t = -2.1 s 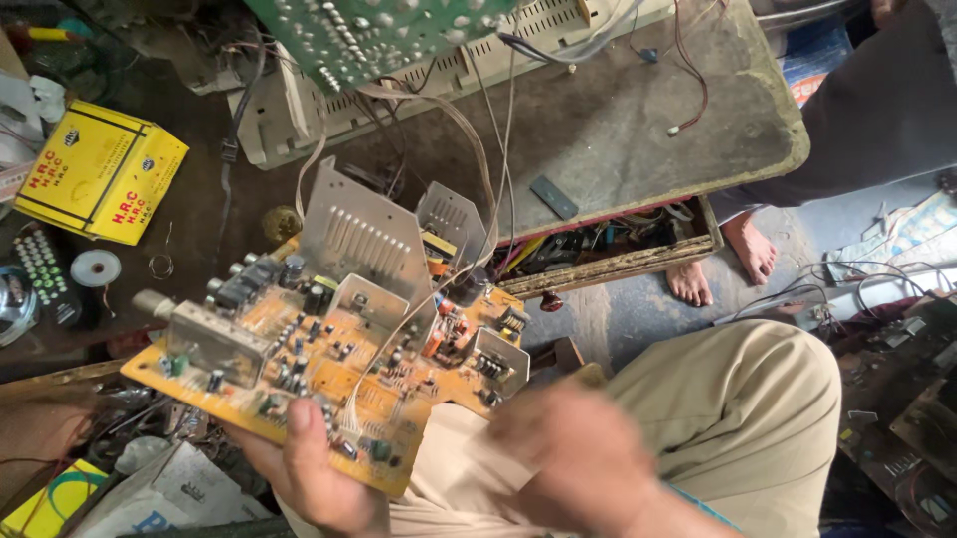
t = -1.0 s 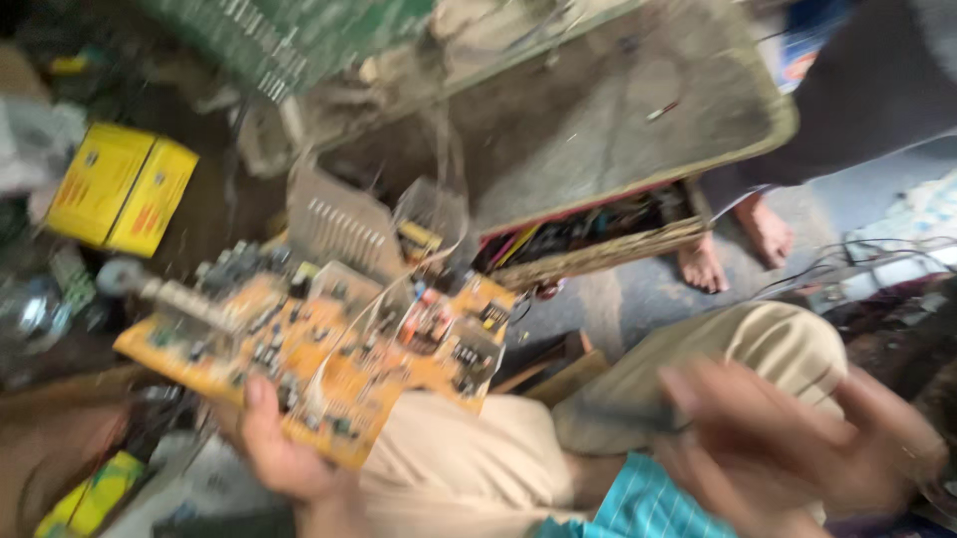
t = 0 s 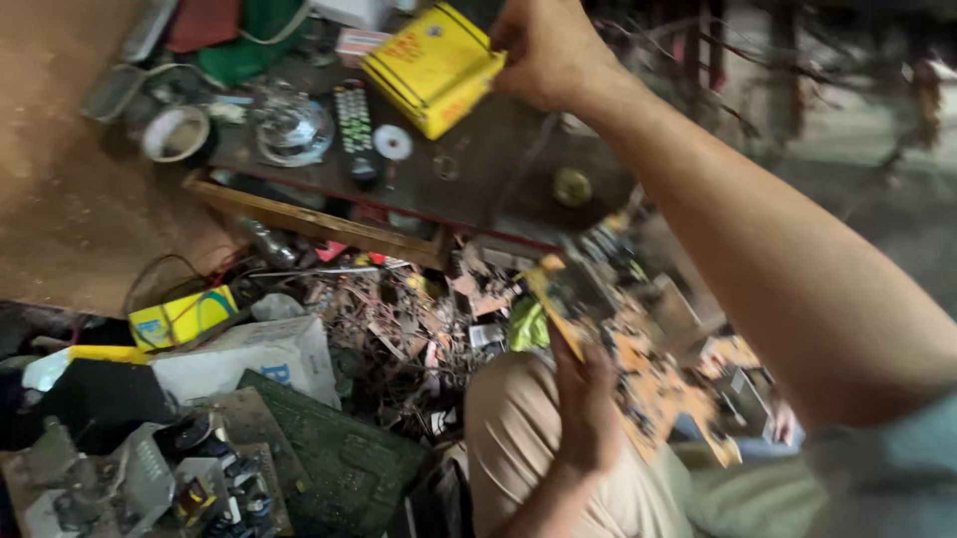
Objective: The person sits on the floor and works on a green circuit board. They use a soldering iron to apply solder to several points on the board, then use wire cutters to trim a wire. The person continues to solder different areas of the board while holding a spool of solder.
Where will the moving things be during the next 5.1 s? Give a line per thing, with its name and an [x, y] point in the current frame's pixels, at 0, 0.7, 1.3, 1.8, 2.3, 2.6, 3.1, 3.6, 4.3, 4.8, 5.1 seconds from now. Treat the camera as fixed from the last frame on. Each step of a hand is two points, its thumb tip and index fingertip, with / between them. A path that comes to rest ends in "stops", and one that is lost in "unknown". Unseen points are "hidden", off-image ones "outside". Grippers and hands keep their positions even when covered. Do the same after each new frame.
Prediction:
large green and orange circuit board: [650, 329] [596, 316] [559, 348] [489, 400] [693, 348] [648, 343] [658, 341] [700, 365] [666, 370] [685, 352] [693, 358]
green-handled paintbrush: hidden hidden hidden [868, 496] [938, 480] outside outside outside outside [919, 520] outside
left hand: [592, 345]/[564, 290] [537, 311]/[522, 263] [643, 282]/[676, 272] [704, 276]/[705, 265] [669, 281]/[591, 245] [621, 327]/[531, 244] [571, 269]/[533, 259] [603, 339]/[595, 292] [587, 340]/[579, 291] stops
right hand: [493, 76]/[497, 33] [555, 150]/[548, 139] outside [919, 488]/[928, 459] [908, 534]/[918, 510] outside outside outside [853, 476]/[897, 406] [827, 493]/[840, 406] [849, 524]/[859, 424]

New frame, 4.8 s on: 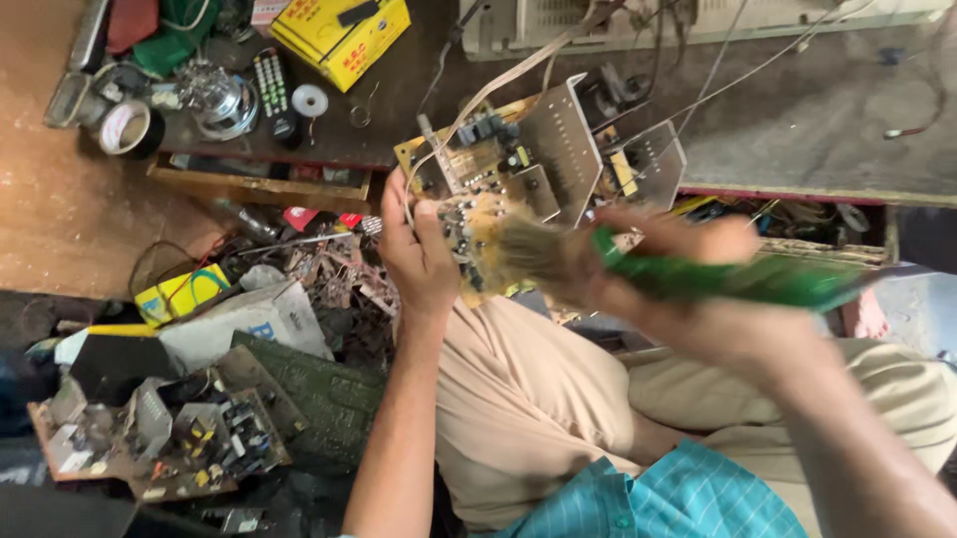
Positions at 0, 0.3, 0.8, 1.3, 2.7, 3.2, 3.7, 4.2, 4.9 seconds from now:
large green and orange circuit board: [520, 202] [526, 205] [530, 203] [563, 198] [621, 193] [716, 251] [674, 166] [689, 145] [672, 192]
green-handled paintbrush: [643, 269] [670, 299] [915, 286] [947, 46] outside stops
left hand: [423, 200]/[414, 160] [426, 199]/[414, 156] [435, 185]/[421, 145] [456, 188]/[440, 141] [507, 218]/[532, 195] [510, 233]/[562, 219] [609, 125]/[608, 150] [595, 119]/[606, 138] [563, 171]/[570, 175]
right hand: [570, 262]/[583, 191] [594, 286]/[604, 205] [875, 310]/[901, 246] outside/[942, 35] [650, 249]/[701, 127] outside/[934, 204] [882, 114]/[848, 92] [837, 238]/[863, 222] outside

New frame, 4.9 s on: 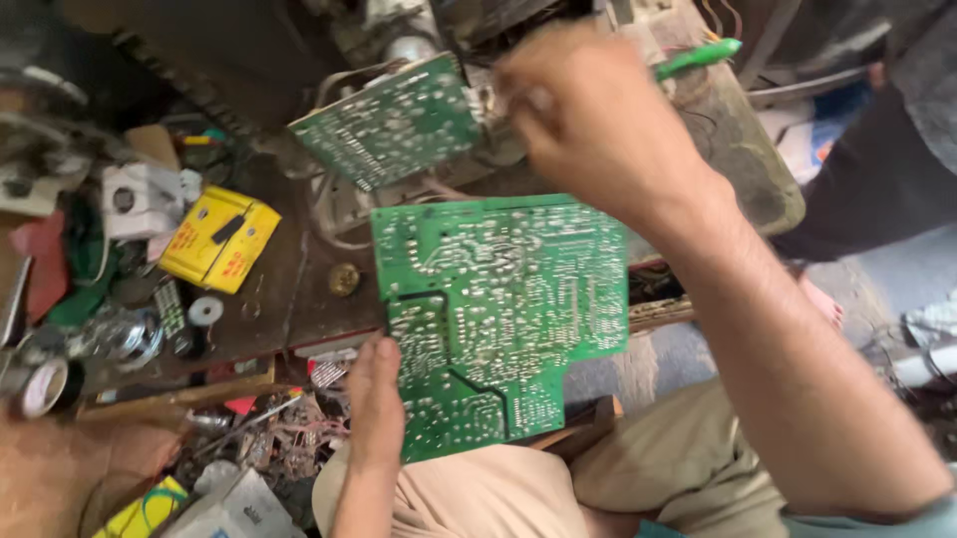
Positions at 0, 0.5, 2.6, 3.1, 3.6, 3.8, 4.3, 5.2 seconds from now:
large green and orange circuit board: [498, 314] [485, 270] [509, 235] stops
small white solder spool: [205, 309] [205, 309] [205, 309] [191, 311] [365, 393] [466, 440] [521, 434] [535, 398]
left hand: [384, 341]/[409, 329] [376, 301]/[407, 294] [181, 347]/[146, 335] [213, 322]/[170, 289] unknown
right hand: [525, 103]/[521, 86] [599, 360]/[607, 334] unknown

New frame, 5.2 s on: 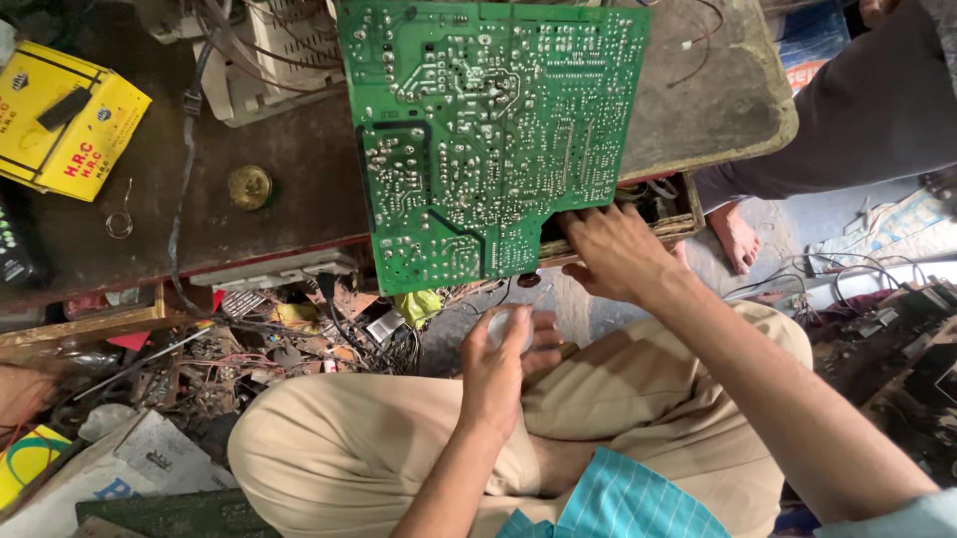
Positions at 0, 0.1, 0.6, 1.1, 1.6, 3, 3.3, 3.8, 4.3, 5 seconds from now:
small white solder spool: [508, 330] [512, 324] [528, 333] [517, 337] [507, 333] [498, 349] [506, 351] [515, 351] stops
red-handled wire cutters: hidden hidden [619, 225] [600, 223] [739, 188] [619, 366] [611, 356] [599, 354] [605, 365] [608, 360]
left hand: [522, 313]/[534, 308] [530, 308]/[540, 302] [548, 315]/[560, 311] [538, 320]/[545, 319] [532, 316]/[540, 315] [526, 329]/[534, 320] [539, 332]/[547, 327] [550, 339]/[557, 338] [553, 345]/[557, 342] [554, 349]/[564, 349]
right hand: [570, 272]/[566, 217] [583, 270]/[575, 215] [633, 248]/[625, 207] [619, 228]/[607, 208] [772, 202]/[746, 186] [617, 388]/[632, 311] [600, 374]/[624, 300] [583, 374]/[604, 304] [589, 375]/[603, 346] [618, 384]/[615, 309]

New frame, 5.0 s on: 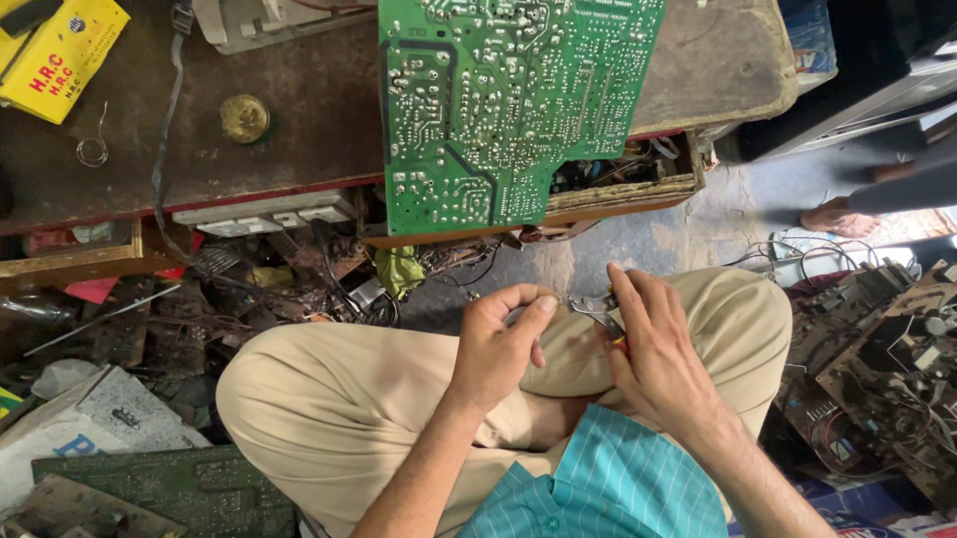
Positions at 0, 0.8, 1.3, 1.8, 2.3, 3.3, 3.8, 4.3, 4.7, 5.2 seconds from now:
small white solder spool: [513, 314] [530, 319] [527, 320] [533, 328] [520, 323] [529, 328] [536, 325] [539, 326] stops
left hand: [552, 302]/[562, 304] [564, 307]/[561, 303] [561, 305]/[561, 304] [566, 312]/[568, 313] [558, 309]/[565, 322] [569, 312]/[567, 310] stops
right hand: [614, 340]/[616, 263] [607, 344]/[616, 269] [594, 342]/[608, 301] [623, 344]/[620, 268] [625, 351]/[633, 262] [612, 344]/[637, 265] [588, 346]/[620, 290] [627, 335]/[631, 263] [629, 353]/[644, 261] [614, 346]/[633, 268]

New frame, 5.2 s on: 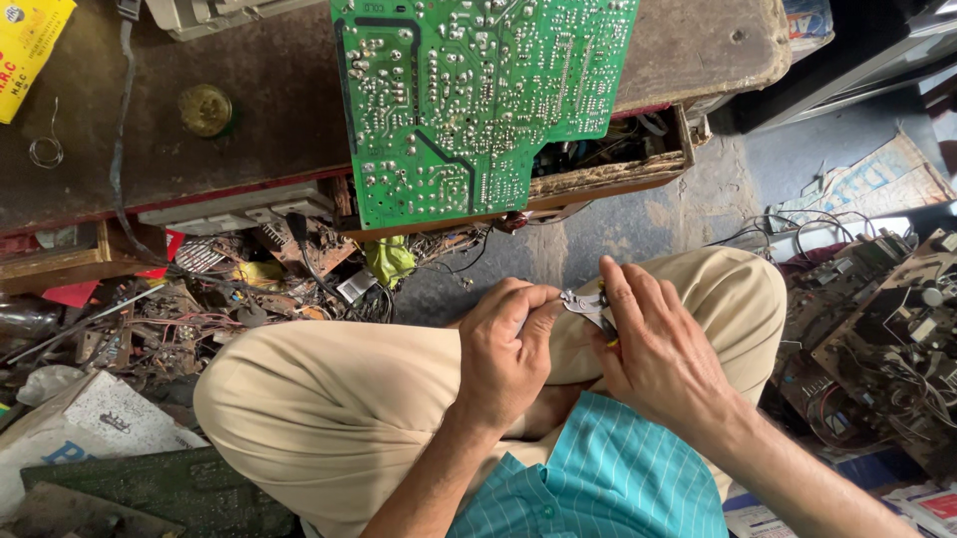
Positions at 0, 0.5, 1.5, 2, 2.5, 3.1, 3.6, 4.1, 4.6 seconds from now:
small white solder spool: [522, 326] [500, 312] [499, 296] [500, 309] [130, 392] [107, 305] [128, 242] [134, 244] [126, 223]
red-handled wire cutters: [594, 309] [597, 292] [621, 159] stops
small round flux tin: [205, 109] [205, 109] [205, 109] [205, 109] [205, 109] [183, 172] [178, 180] stops
left hand: [557, 301]/[552, 295] [533, 288]/[535, 286] [525, 284]/[529, 278] [525, 301]/[522, 300] [155, 356]/[178, 351] [119, 283]/[144, 275] [132, 222]/[155, 218] [138, 222]/[156, 222] [133, 204]/[157, 204]
right hand: [600, 333]/[615, 253] [615, 302]/[611, 264] [576, 283]/[570, 245] [547, 292]/[541, 294] [318, 329]/[316, 296] [186, 205]/[167, 96] [190, 213]/[150, 110] [193, 216]/[152, 113] [200, 215]/[154, 115]

